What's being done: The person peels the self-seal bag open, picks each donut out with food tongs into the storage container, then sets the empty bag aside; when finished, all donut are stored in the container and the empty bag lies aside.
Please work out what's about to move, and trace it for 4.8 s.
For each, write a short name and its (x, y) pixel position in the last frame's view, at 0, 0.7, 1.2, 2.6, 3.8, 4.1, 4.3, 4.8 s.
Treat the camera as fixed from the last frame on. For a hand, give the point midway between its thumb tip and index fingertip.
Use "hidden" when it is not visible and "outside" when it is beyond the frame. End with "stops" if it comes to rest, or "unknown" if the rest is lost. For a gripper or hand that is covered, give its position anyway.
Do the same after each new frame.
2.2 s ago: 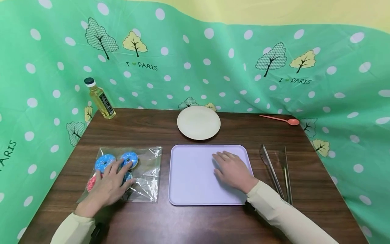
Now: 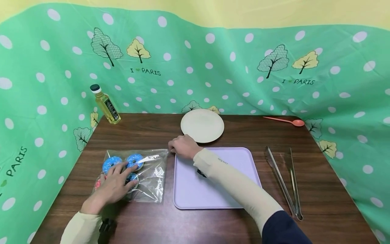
right hand: (177, 151) (174, 154) (172, 157) (173, 166) (168, 182) (167, 184) (171, 183) (183, 182)

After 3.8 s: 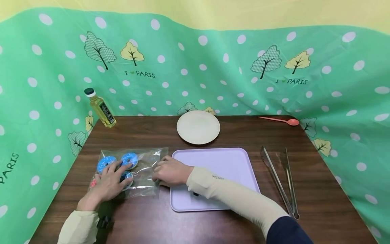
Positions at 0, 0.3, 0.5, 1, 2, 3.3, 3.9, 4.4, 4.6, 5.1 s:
metal food tongs: (283, 181) (283, 181) (283, 181) (283, 181) (283, 181) (282, 176) (272, 160) (237, 159) (225, 160) (198, 166)
left hand: (137, 173) (136, 172) (136, 171) (136, 172) (131, 175) (129, 173) (128, 170) (126, 169) stops
right hand: (164, 184) (163, 186) (167, 185) (179, 184) (277, 174) (292, 186) (287, 173) (255, 170) (243, 171) (218, 176)

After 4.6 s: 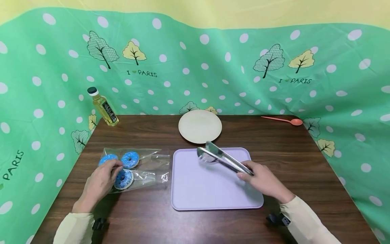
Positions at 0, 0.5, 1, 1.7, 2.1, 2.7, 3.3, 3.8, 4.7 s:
metal food tongs: (227, 160) (199, 165) (182, 169) (169, 167) (167, 165) (180, 167) (177, 167) (165, 165) (159, 165)
right hand: (244, 171) (219, 175) (203, 177) (188, 174) (184, 173) (195, 173) (192, 173) (179, 172) (172, 170)

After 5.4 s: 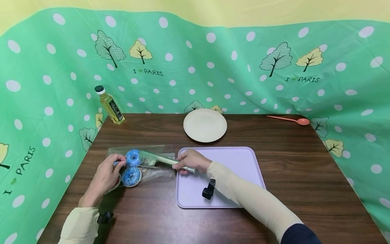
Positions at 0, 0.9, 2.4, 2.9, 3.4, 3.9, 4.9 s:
metal food tongs: (167, 162) (189, 165) (190, 162) (186, 167) (186, 167) (197, 167) (237, 161)
blue sprinkled donut: (134, 158) (153, 160) (160, 164) (160, 164) (161, 164) (169, 164) (209, 150)
right hand: (179, 167) (202, 172) (205, 173) (205, 173) (205, 172) (216, 172) (258, 171)

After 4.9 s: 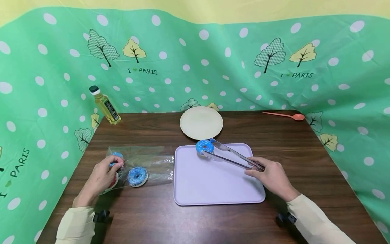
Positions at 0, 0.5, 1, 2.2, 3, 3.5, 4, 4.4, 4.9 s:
metal food tongs: (233, 157) (249, 160) (251, 161) (204, 162) (189, 167) (189, 168) (176, 171) (166, 175) (162, 175)
blue sprinkled donut: (205, 148) (221, 151) stops
right hand: (254, 167) (269, 170) (272, 172) (225, 167) (204, 170) (205, 172) (192, 174) (183, 176) (176, 175)

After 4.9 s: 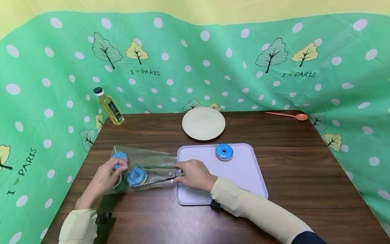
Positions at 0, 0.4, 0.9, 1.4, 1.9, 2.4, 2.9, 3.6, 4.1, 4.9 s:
metal food tongs: (164, 174) (168, 173) (182, 171) (195, 168) (208, 163) (220, 161) (224, 160) (221, 159) (212, 159) (194, 166)
blue sprinkled donut: (136, 178) (142, 175) (154, 172) (168, 166) (181, 158) (194, 153) (199, 152) stops
right hand: (178, 175) (183, 174) (197, 174) (213, 172) (226, 168) (237, 166) (241, 165) (238, 165) (229, 165) (206, 169)

